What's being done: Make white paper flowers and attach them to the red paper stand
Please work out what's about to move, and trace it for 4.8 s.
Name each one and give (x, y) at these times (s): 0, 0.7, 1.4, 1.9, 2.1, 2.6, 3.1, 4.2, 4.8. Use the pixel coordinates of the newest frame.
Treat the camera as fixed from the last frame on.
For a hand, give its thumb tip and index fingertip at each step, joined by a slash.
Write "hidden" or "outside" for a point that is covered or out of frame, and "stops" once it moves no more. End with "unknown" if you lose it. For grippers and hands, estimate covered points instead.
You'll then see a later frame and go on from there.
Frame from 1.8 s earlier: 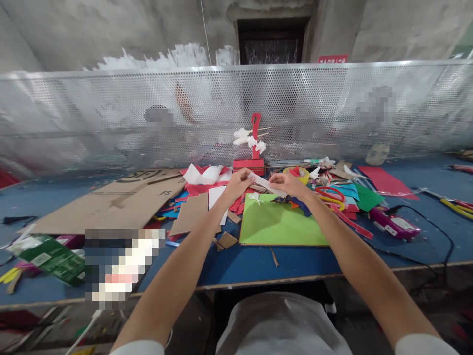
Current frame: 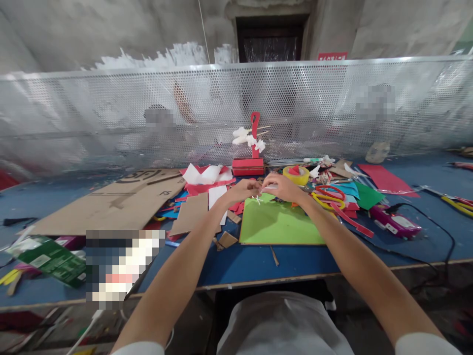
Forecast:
left hand: (262, 193)/(263, 194) (266, 191)/(263, 187) (267, 189)/(268, 185) (264, 190)/(266, 187) (263, 188)/(263, 186) (261, 182)/(257, 179) (257, 183)/(260, 180) (257, 189)/(258, 190) (259, 191)/(258, 192)
right hand: (263, 190)/(262, 191) (266, 183)/(265, 184) (266, 182)/(266, 183) (264, 189)/(263, 184) (264, 189)/(261, 182) (259, 189)/(258, 181) (262, 187)/(261, 186) (262, 188)/(261, 186) (260, 189)/(259, 189)

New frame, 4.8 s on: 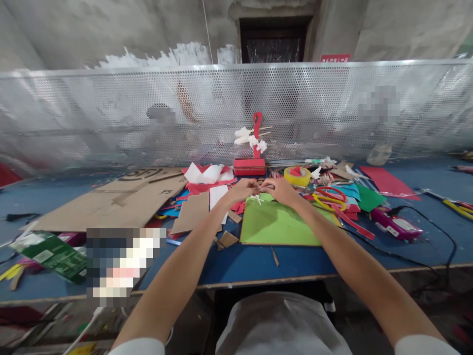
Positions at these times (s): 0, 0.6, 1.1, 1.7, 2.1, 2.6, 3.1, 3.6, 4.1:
right hand: (261, 189)/(260, 189) (263, 187)/(261, 187) (264, 185)/(263, 186) (265, 183)/(264, 184) (266, 177)/(271, 190) (264, 184)/(263, 184) (263, 183)/(268, 193) (262, 187)/(262, 187) (263, 185)/(269, 197)

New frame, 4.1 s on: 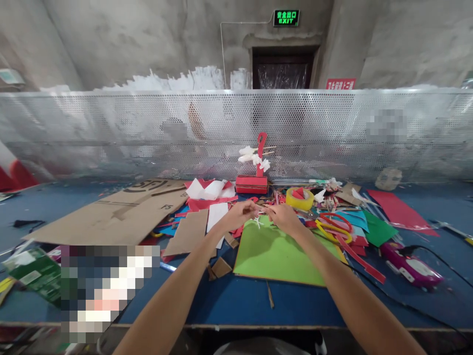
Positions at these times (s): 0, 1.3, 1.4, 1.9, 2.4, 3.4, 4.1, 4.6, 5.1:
long white tissue paper strip: (220, 243) (220, 243) (220, 243) (220, 243) (218, 232) (261, 216) stops
left hand: (259, 213)/(258, 213) (254, 213)/(254, 215) (253, 214)/(254, 216) (238, 210)/(241, 208) (223, 223)/(228, 212) (263, 208)/(255, 209) (263, 209)/(261, 211) (260, 211)/(259, 213) (263, 209)/(263, 211)
right hand: (263, 208)/(269, 220) (264, 207)/(269, 219) (264, 206)/(270, 218) (266, 206)/(273, 217) (263, 207)/(271, 218) (260, 211)/(263, 207) (263, 208)/(268, 205) (262, 210)/(266, 207) (263, 209)/(265, 209)

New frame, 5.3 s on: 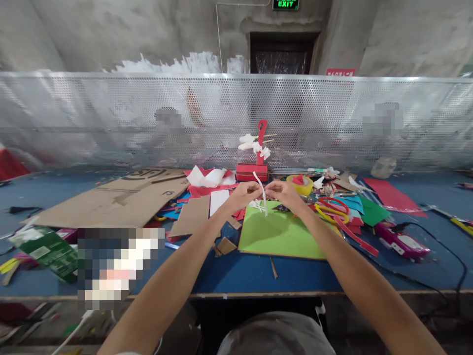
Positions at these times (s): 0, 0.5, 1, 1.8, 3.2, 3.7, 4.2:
left hand: (264, 193)/(264, 194) (262, 191)/(261, 192) (261, 189)/(257, 187) (262, 190)/(259, 188) (266, 192)/(262, 192) stops

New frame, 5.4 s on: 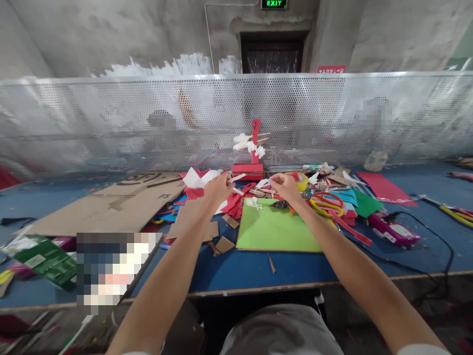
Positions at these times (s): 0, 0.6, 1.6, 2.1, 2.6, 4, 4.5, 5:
long white tissue paper strip: (263, 183) (268, 177) (254, 191) (260, 195) (261, 193) (263, 185) stops
thin white tissue layer: (236, 177) (224, 202) (219, 214) hidden hidden hidden hidden hidden
left hand: (229, 183)/(230, 182) (226, 198)/(227, 197) (253, 194)/(254, 189) (257, 194)/(255, 196) (256, 198)/(255, 198) (261, 197)/(259, 192) stops
right hand: (270, 181)/(270, 182) (270, 179)/(272, 178) (257, 194)/(257, 195) (257, 202)/(255, 192) (258, 195)/(256, 194) (261, 187)/(261, 188) (261, 188)/(262, 181) (261, 191)/(259, 182)

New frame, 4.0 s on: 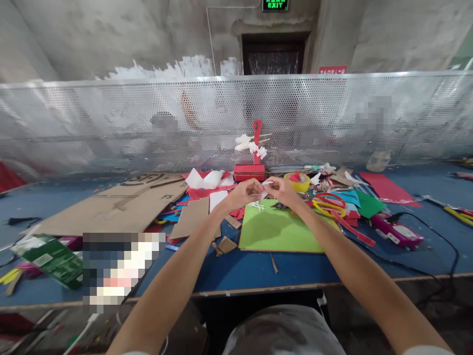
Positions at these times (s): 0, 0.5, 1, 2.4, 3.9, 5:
left hand: (264, 198)/(262, 192) (263, 195)/(266, 192) (262, 195)/(264, 193) (255, 187)/(258, 184) (255, 185)/(256, 185) (257, 191)/(261, 191)

